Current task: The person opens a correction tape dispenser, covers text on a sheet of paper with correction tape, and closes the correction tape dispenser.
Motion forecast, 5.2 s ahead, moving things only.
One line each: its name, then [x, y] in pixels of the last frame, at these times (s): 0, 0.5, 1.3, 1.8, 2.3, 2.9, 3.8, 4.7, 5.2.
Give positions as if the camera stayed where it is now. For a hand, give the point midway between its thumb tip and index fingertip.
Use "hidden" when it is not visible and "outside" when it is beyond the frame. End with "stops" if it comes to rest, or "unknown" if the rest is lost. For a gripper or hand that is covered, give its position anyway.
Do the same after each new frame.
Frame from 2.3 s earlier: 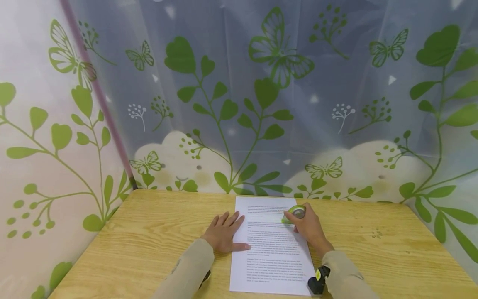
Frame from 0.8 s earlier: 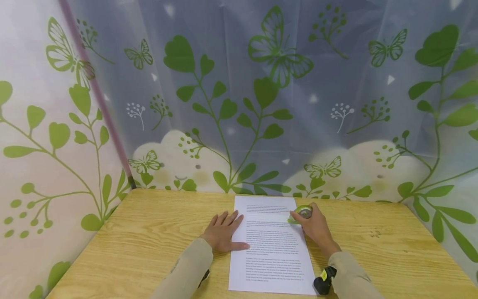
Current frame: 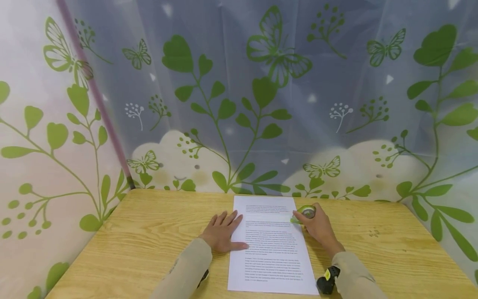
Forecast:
green correction tape dispenser: [305, 213] [306, 214] [311, 212] [280, 207] [259, 213] [259, 213] [260, 212] [265, 213] [269, 214]
right hand: [297, 208] [298, 207] [308, 202] [276, 198] [255, 205] [254, 206] [255, 206] [260, 207] [265, 208]

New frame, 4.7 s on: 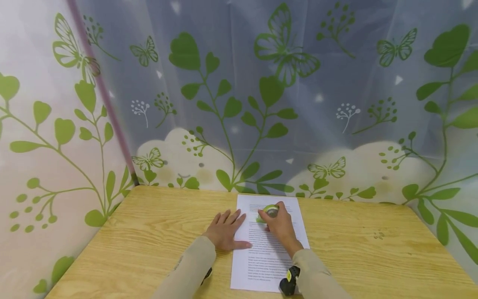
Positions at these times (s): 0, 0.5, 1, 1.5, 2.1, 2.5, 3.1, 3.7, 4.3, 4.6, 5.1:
green correction tape dispenser: [269, 213] [273, 214] [277, 214] [280, 214] [283, 214] [285, 214] [288, 215] [291, 214] [294, 214] [296, 215] [299, 215]
right hand: [264, 207] [268, 208] [271, 208] [273, 208] [277, 209] [278, 209] [281, 209] [284, 209] [287, 208] [290, 208] [292, 208]

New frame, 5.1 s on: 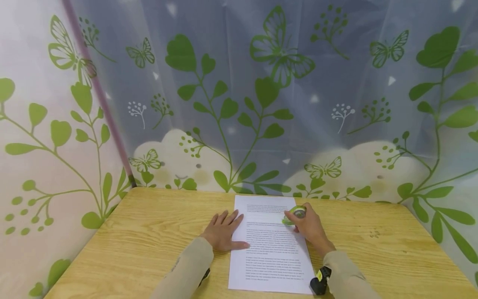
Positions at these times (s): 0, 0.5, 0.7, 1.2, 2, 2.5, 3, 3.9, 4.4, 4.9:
green correction tape dispenser: [296, 214] [299, 214] [300, 215] [302, 214] [308, 215] [312, 215] [314, 214] [308, 212] [305, 212] [301, 213]
right hand: [289, 208] [291, 208] [292, 208] [294, 208] [300, 209] [306, 207] [314, 204] [308, 204] [306, 205] [300, 204]

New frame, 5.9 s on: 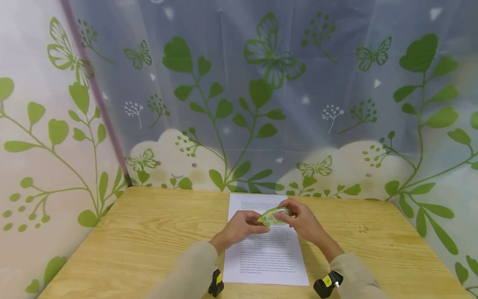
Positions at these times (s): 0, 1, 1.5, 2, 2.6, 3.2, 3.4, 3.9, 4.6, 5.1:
green correction tape dispenser: [274, 217] [273, 218] [274, 220] [273, 218] [271, 215] [268, 213] [266, 214] [260, 213] [221, 197] [215, 208]
left hand: [266, 222] [262, 225] [259, 224] [258, 222] [253, 212] [260, 211] [261, 211] [258, 206] [225, 193] [220, 207]
right hand: [274, 209] [273, 211] [274, 212] [273, 211] [272, 207] [266, 208] [265, 209] [264, 209] [295, 195] [301, 204]

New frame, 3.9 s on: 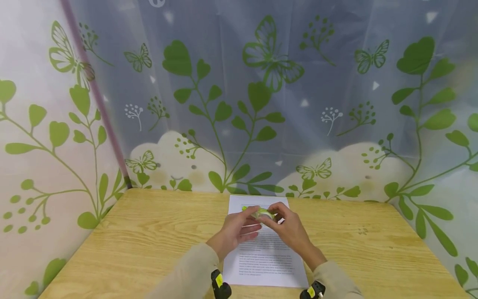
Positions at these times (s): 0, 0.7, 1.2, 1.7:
green correction tape dispenser: [259, 214] [220, 199] [215, 210] hidden
left hand: [257, 208] [224, 195] [219, 209] unknown
right hand: [263, 211] [295, 197] [301, 206] unknown

